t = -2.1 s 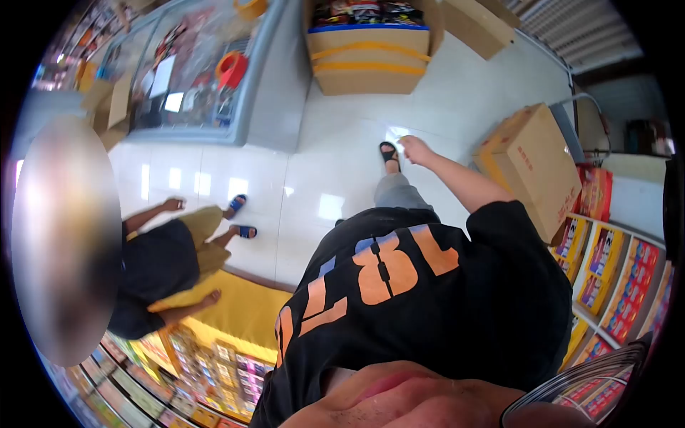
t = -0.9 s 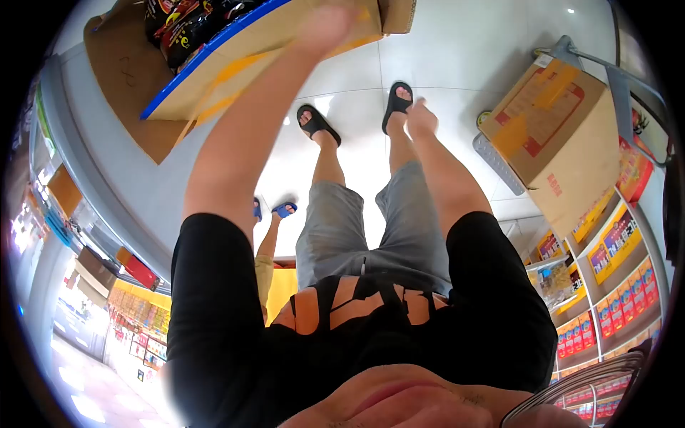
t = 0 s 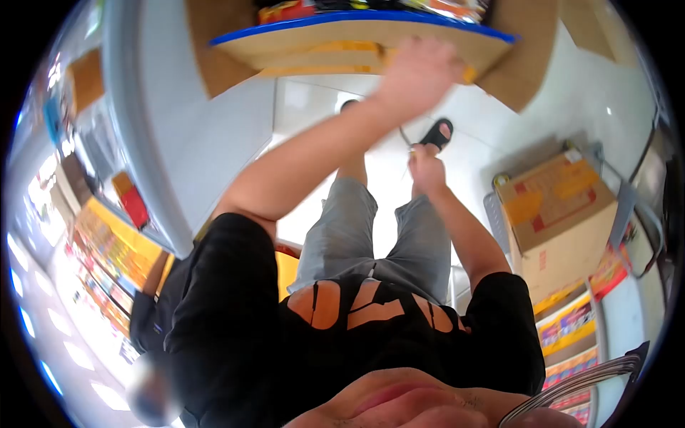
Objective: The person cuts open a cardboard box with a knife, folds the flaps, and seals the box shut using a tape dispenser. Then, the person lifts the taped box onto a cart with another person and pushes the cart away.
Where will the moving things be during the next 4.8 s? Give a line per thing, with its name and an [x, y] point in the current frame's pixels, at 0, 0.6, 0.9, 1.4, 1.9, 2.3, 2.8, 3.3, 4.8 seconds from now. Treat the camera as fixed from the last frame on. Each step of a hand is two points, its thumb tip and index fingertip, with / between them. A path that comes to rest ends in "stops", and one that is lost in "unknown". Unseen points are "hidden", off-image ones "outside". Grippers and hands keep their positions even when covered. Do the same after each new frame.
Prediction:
large cardboard box with blue and yellow tape: [364, 37] [309, 41] [299, 37] [299, 35] [341, 16] [363, 15] [371, 5] outside outside
small knife: [407, 140] [254, 97] [255, 88] [309, 123] [398, 52] [405, 15] [376, 36] outside hidden
left hand: [442, 79]/[453, 69] [405, 101]/[411, 88] [215, 51]/[214, 42] [223, 62]/[215, 50] [281, 20]/outside [360, 24]/outside [361, 31]/[363, 4] [355, 34]/[362, 5] unknown
right hand: [407, 152]/[412, 143] [257, 105]/[261, 98] [258, 101]/[262, 91] [311, 130]/[315, 124] [389, 68]/[398, 67] [386, 38]/[406, 35] [384, 43]/[387, 48] outside unknown

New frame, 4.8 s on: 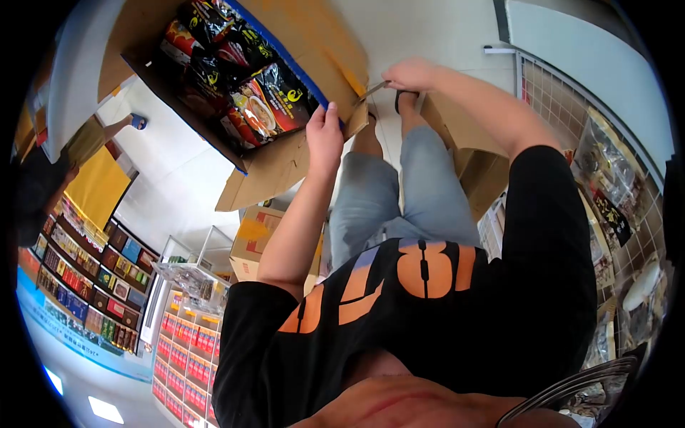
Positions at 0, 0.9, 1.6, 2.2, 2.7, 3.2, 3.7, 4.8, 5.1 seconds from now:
large cardboard box with blue and yellow tape: [246, 91] [261, 75] [260, 74] [214, 69] [205, 35] [216, 31] [219, 32] [228, 51] [230, 49]
small knife: [375, 89] [375, 100] [388, 73] outside outside outside outside outside outside
left hand: [334, 103]/[343, 103] [353, 99]/[355, 95] [352, 98]/[356, 97] [293, 27]/[269, 18] outside outside outside [225, 2]/[226, 9] [221, 6]/[225, 14]
right hand: [389, 86]/[395, 81] [387, 96]/[387, 91] [408, 73]/[410, 73] [377, 12]/[391, 17] outside outside outside outside outside

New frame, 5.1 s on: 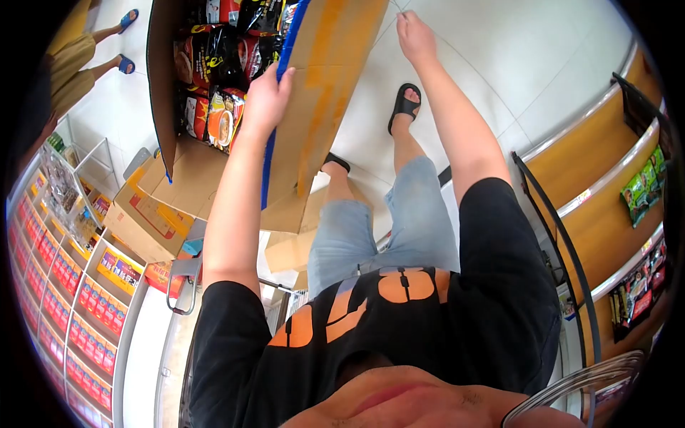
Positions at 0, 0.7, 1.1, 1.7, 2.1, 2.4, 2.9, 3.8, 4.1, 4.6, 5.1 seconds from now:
large cardboard box with blue and yellow tape: [257, 96] [259, 86] [255, 87] [264, 73] [256, 67] [250, 69] [241, 66] [241, 57] [222, 68] [225, 89] [228, 103]
small knife: [399, 10] [423, 48] [283, 16] [281, 14] [289, 13] [293, 11] [296, 9] hidden hidden hidden hidden
left hand: [292, 69]/[286, 68] [263, 50]/[253, 53] [265, 47]/[232, 50] [283, 51]/[250, 45] [282, 50]/[250, 44] [274, 51]/[247, 46] [195, 65]/[179, 72] [247, 66]/[213, 71] [213, 82]/[212, 87] [272, 113]/[296, 134] [332, 145]/[337, 144]
right hand: [399, 16]/[403, 20] [419, 54]/[424, 57] [300, 37]/[306, 19] [298, 30]/[303, 12] [303, 28]/[306, 13] [311, 29]/[312, 15] [309, 29]/[312, 15] outside unknown

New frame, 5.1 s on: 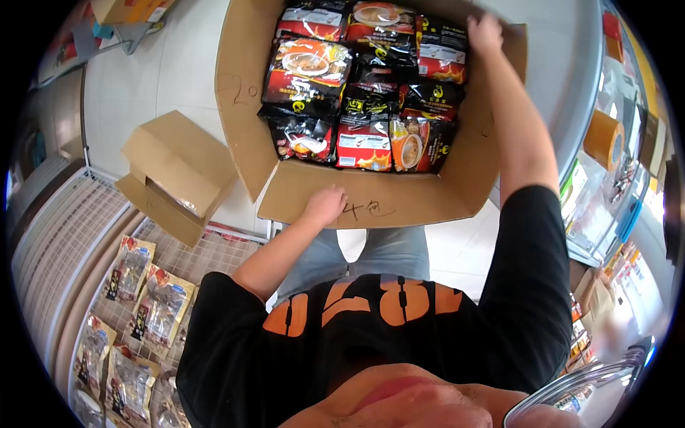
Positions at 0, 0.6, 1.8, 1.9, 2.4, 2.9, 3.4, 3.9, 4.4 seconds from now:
large cardboard box with blue and yellow tape: [364, 102] [366, 93] [354, 92] [358, 93] [368, 87] [378, 96] [373, 90] [375, 82] [371, 77]
left hand: [345, 199]/[342, 198] [248, 132]/[224, 129] [348, 136]/[339, 114] [350, 133]/[340, 111] [335, 82]/[329, 61] [336, 85]/[329, 62] [338, 93]/[325, 62] [360, 80]/[363, 58] [360, 84]/[361, 61]
right hand: [469, 20]/[475, 19] [500, 60]/[520, 48] [330, 64]/[334, 34] [312, 67]/[314, 37] [337, 63]/[330, 45] [485, 64]/[492, 55] [434, 82]/[456, 85] [419, 80]/[442, 73] [406, 85]/[432, 73]

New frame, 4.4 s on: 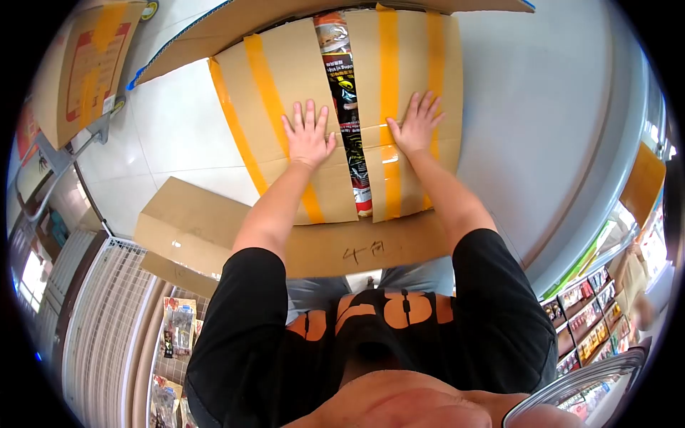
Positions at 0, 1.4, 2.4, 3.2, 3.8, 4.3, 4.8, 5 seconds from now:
large cardboard box with blue and yellow tape: [342, 123] [349, 136] [349, 120] [358, 109] [349, 115] [345, 121] [340, 121] [337, 126]
left hand: [332, 134]/[324, 107] [367, 145]/[344, 109] [331, 136]/[315, 122] [335, 124]/[329, 101] [354, 148]/[342, 110] [355, 147]/[342, 112] [351, 145]/[338, 111] [345, 138]/[331, 115]
right hand: [388, 118]/[417, 93] [376, 151]/[392, 126] [397, 118]/[411, 92] [367, 130]/[388, 94] unknown

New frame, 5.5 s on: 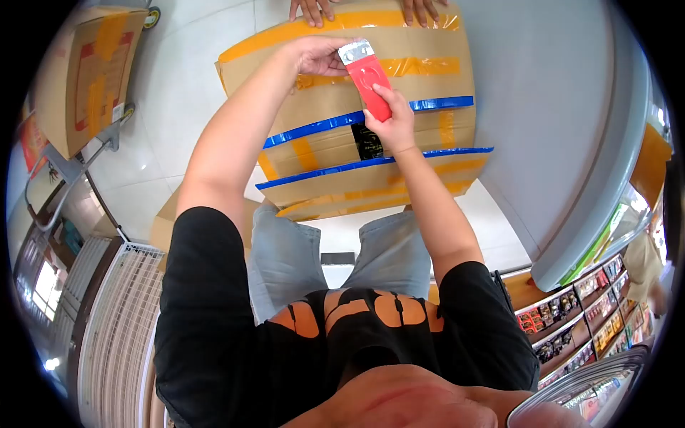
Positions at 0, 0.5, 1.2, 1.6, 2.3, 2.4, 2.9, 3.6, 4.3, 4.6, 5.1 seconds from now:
large cardboard box with blue and yellow tape: [359, 118] [359, 118] [359, 118] [359, 118] [359, 118] [359, 118] [352, 126] [364, 144] [456, 193] stops
red tape dispenser: [366, 79] [366, 79] [362, 68] [360, 60] [356, 49] [353, 49] [355, 57] [395, 221] [399, 215] [399, 214] [395, 229]
right hand: [366, 112]/[375, 85] [365, 111]/[374, 84] [362, 102]/[371, 72] unknown

